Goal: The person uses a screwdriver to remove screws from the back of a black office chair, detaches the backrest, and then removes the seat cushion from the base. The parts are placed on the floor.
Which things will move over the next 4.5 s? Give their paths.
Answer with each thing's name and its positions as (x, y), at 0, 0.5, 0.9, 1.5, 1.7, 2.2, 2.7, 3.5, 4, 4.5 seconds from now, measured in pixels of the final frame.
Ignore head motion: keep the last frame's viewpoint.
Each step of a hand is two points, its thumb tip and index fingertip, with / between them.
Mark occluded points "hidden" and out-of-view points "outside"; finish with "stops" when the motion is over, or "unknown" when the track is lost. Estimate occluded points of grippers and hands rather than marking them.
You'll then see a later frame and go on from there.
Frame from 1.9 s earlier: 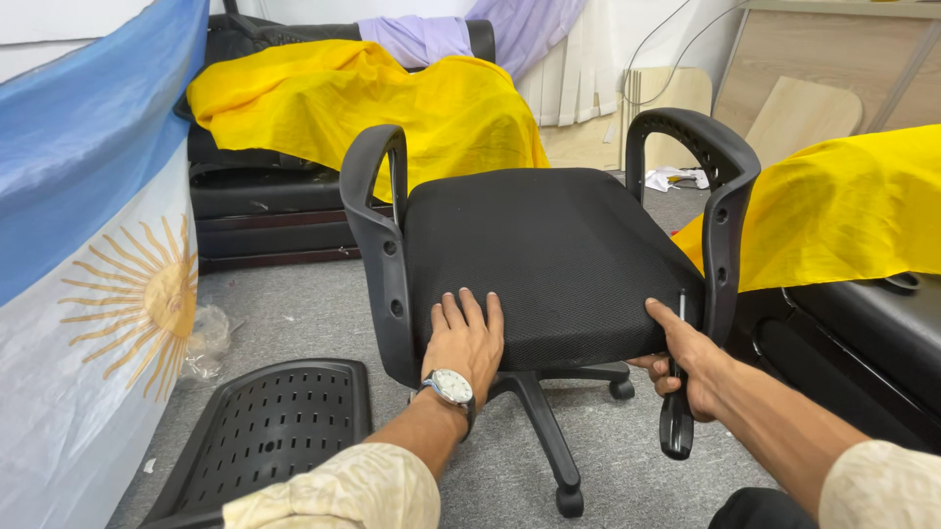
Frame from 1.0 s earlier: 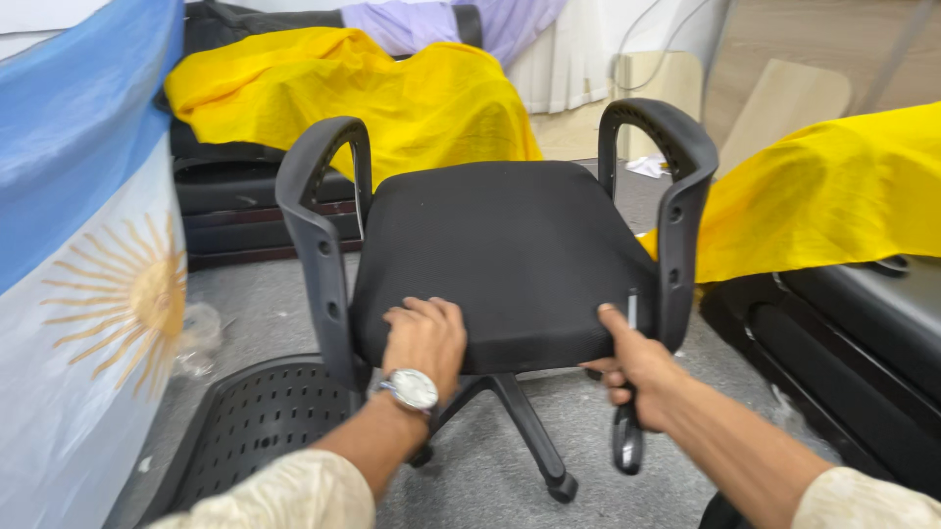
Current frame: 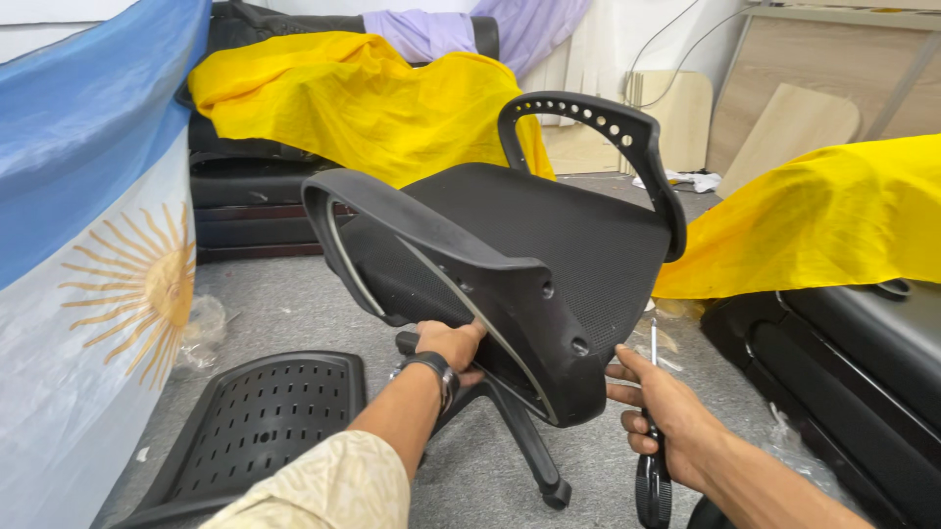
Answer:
black office chair without backrest: (515, 272) (499, 265) (506, 270) (496, 273) (493, 270) (516, 276) (518, 276) (515, 277) (508, 271) (506, 274)
black-handled screwdriver: (653, 438) (682, 439) (643, 423) (644, 388) (644, 395) (670, 395) (665, 386) (654, 387) (645, 382) (653, 392)
left hand: (478, 307)/(440, 327) (531, 370)/(487, 355) (503, 400)/(491, 399) (512, 437)/(500, 438) (547, 490)/(533, 486) (575, 508)/(557, 500) (559, 508)/(541, 495) (540, 515)/(521, 510) (413, 389)/(375, 371) (376, 297)/(373, 318)
right hand: (625, 356)/(613, 379) (663, 357)/(641, 379) (689, 351)/(635, 380) (679, 303)/(636, 326) (651, 322)/(638, 338) (660, 327)/(655, 346) (652, 322)/(650, 345) (639, 324)/(638, 343) (631, 315)/(627, 331) (644, 316)/(637, 331)

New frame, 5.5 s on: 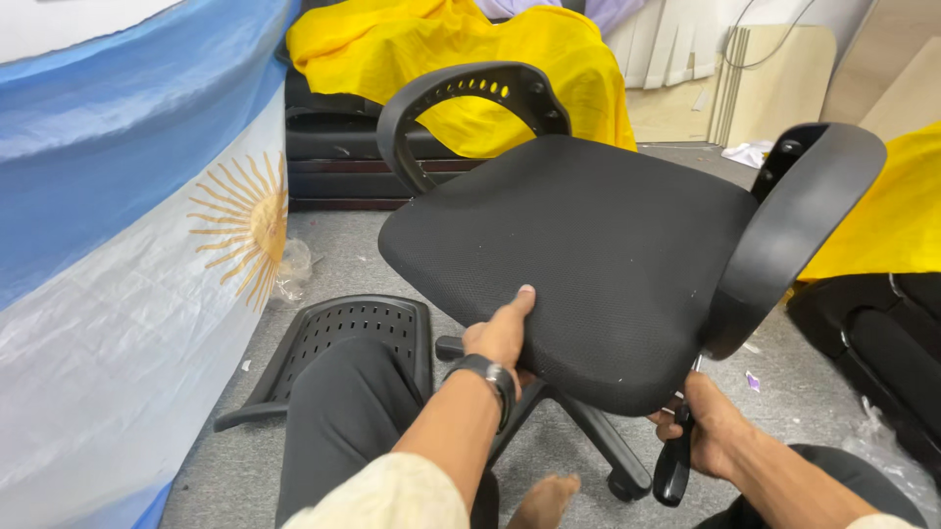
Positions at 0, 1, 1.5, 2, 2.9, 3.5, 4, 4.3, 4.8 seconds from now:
black office chair without backrest: (581, 264) (608, 238) (615, 243) (612, 238) (585, 250) (556, 262) (559, 261) (570, 270) (569, 254)
black-handled screwdriver: (682, 438) (663, 394) (685, 413) (658, 378) (748, 387) (736, 337) (736, 353) (741, 373) (733, 376)
left hand: (518, 276)/(506, 324) (595, 280)/(576, 328) (591, 281)/(564, 329) (599, 277)/(561, 317) (475, 264)/(468, 300) (457, 279)/(392, 299) (437, 269)/(370, 272) (681, 212)/(609, 166) (604, 283)/(601, 168)
right hand: (665, 369)/(652, 381) (660, 303)/(655, 324) (664, 321)/(665, 334) (668, 307)/(676, 313) (737, 331)/(724, 339) (746, 302)/(735, 295) (745, 308)/(743, 314) (746, 326)/(742, 332) (730, 325)/(736, 332)

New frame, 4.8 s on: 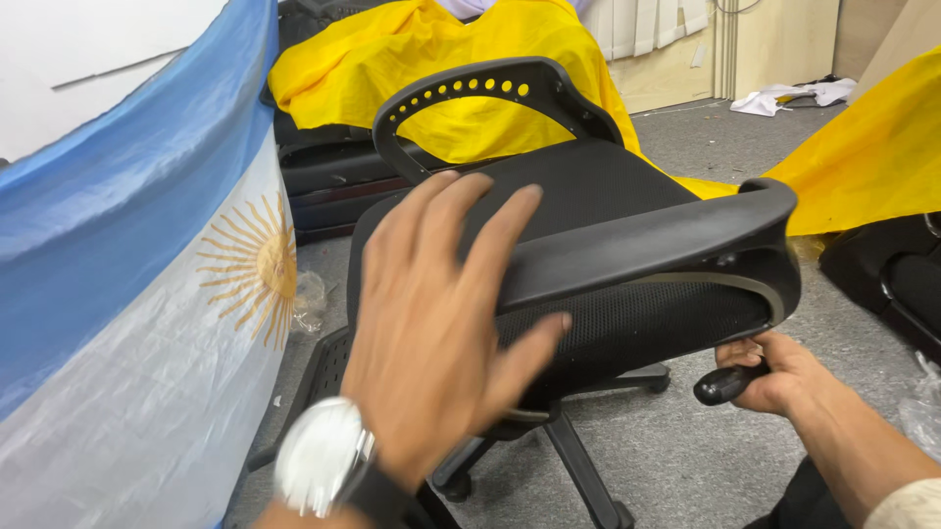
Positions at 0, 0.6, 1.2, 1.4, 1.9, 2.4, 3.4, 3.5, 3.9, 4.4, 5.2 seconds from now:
black office chair without backrest: (559, 264) (545, 263) (542, 271) (546, 266) (541, 271) (539, 266) (542, 276) (532, 280) (569, 266) (572, 277) (569, 278)
black-handled screwdriver: (747, 376) (724, 366) (748, 363) (750, 360) (745, 358) (755, 356) (735, 382) (726, 388) (765, 367) (791, 364) (783, 355)
left hand: (555, 334)/(529, 213) (524, 417)/(443, 343) (551, 425)/(466, 343) (551, 434)/(466, 347) (554, 433)/(461, 354) (554, 432)/(459, 350) (514, 378)/(456, 411) (515, 358)/(475, 386) (433, 393)/(381, 379) (435, 326)/(397, 354) (433, 329)/(385, 354)
right hand: (738, 321)/(744, 328) (735, 326)/(726, 326) (754, 327)/(752, 326) (753, 320)/(754, 326) (753, 321)/(758, 327) (782, 287)/(758, 303) (716, 286)/(711, 312) (709, 291)/(703, 318) (743, 269)/(742, 299) (765, 274)/(764, 307) (758, 268)/(758, 299)

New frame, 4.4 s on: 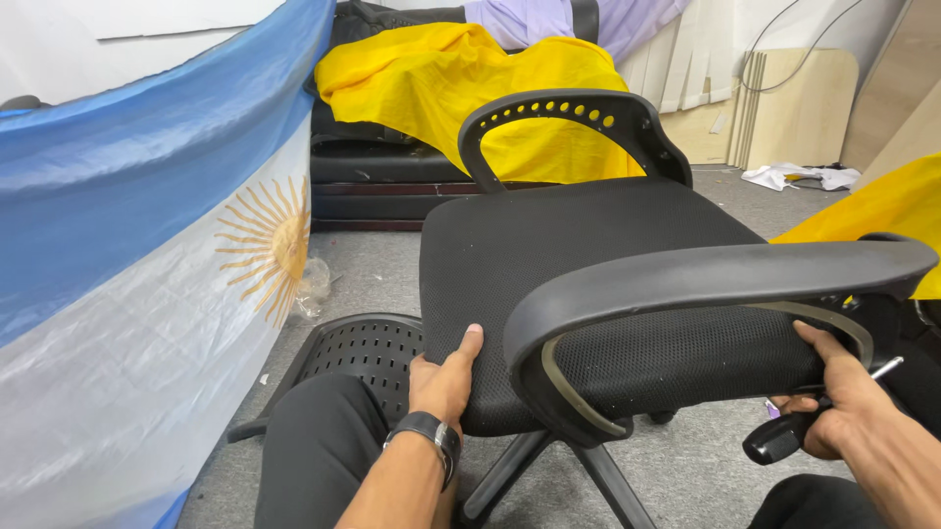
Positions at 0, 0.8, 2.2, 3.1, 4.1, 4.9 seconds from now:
black office chair without backrest: (610, 301) (608, 302) (665, 259) (610, 305) (571, 351) (569, 360)
black-handled screwdriver: (816, 414) (809, 404) (917, 238) (769, 205) (720, 253) (662, 227)
left hand: (476, 329)/(428, 354) (474, 332)/(417, 352) (526, 318)/(500, 358) (494, 400)/(480, 394) (492, 426)/(458, 423) (571, 480)/(593, 502)
right hand: (797, 324)/(792, 356) (791, 316)/(789, 347) (869, 158)/(882, 174) (698, 145)/(726, 167) (644, 202)/(674, 216) (616, 206)/(634, 221)

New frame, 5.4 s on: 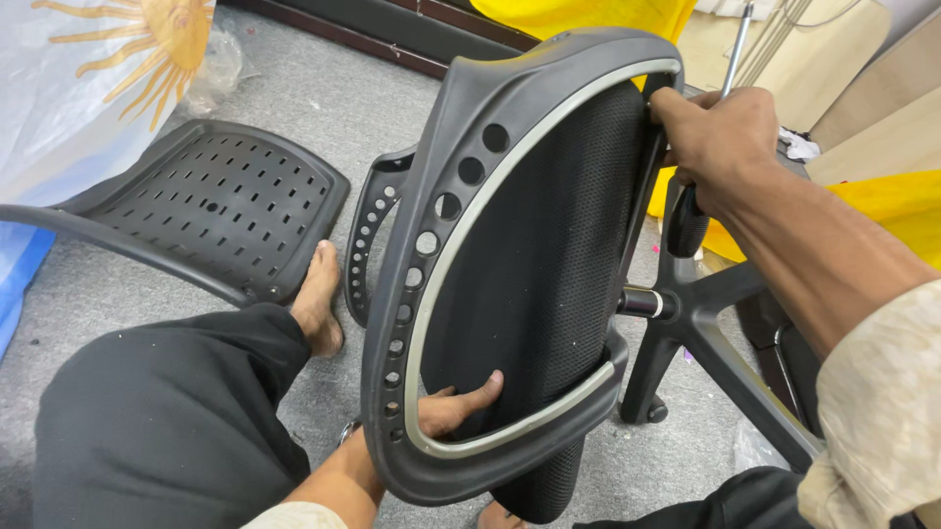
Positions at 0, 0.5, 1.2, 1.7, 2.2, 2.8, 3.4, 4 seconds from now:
black office chair without backrest: (529, 287) (527, 283) (524, 261) (525, 263) (529, 272) (548, 284) (544, 280) (537, 266)
black-handled screwdriver: (706, 154) (694, 151) (667, 149) (658, 159) (689, 174) (707, 190) (671, 204) (695, 195)
left hand: (498, 381)/(447, 407) (440, 309)/(437, 331) outside/(446, 69) (568, 265)/(543, 214) (480, 275)/(458, 291) (491, 166)/(464, 162) (638, 210)/(571, 186) (566, 119)/(577, 121)
right hand: (662, 104)/(672, 129) (649, 105)/(661, 132) (623, 94)/(646, 118) (615, 102)/(648, 120) (643, 123)/(668, 151) (654, 138)/(662, 161) (636, 129)/(649, 155) (665, 137)/(663, 159)

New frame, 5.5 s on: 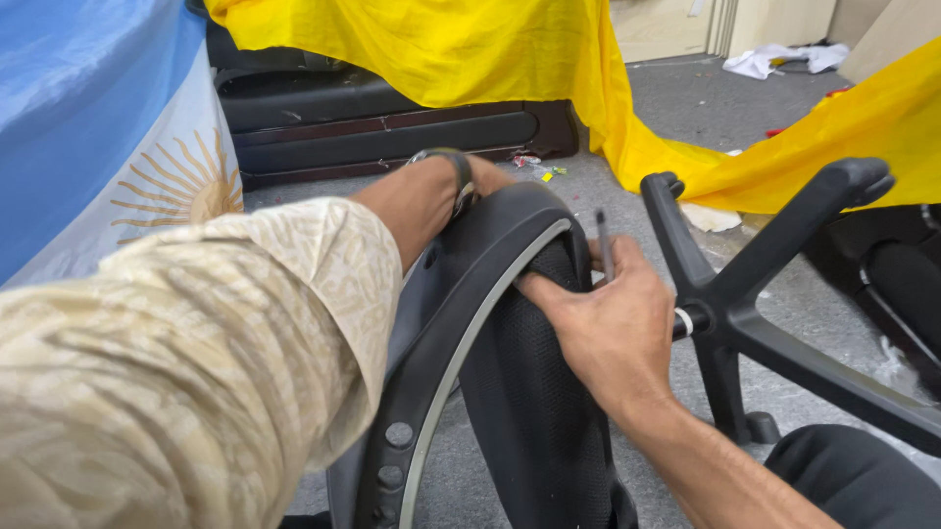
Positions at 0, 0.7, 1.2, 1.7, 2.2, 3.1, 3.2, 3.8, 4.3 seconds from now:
black office chair without backrest: (537, 360) (519, 323) (498, 324) (492, 335) (495, 352) (481, 364) (471, 366) (495, 403) (480, 398)
black-handled screwdriver: (609, 279) (607, 337) (615, 365) (623, 363) (630, 389) (636, 413) (620, 410) (617, 477) (579, 460)
left hand: (512, 209)/(518, 211) (541, 196)/(511, 183) (517, 230)/(474, 185) (518, 243)/(473, 190) (517, 277)/(471, 217) (544, 442)/(518, 352) (532, 467)/(510, 372) (580, 523)/(540, 456) outside/(505, 390)
right hand: (524, 277)/(585, 266) (523, 312)/(570, 281) (565, 324)/(551, 327) (556, 345)/(555, 338) (558, 397)/(552, 380) (567, 414)/(546, 382) (558, 432)/(541, 404) (569, 523)/(558, 497) (529, 496)/(529, 472)

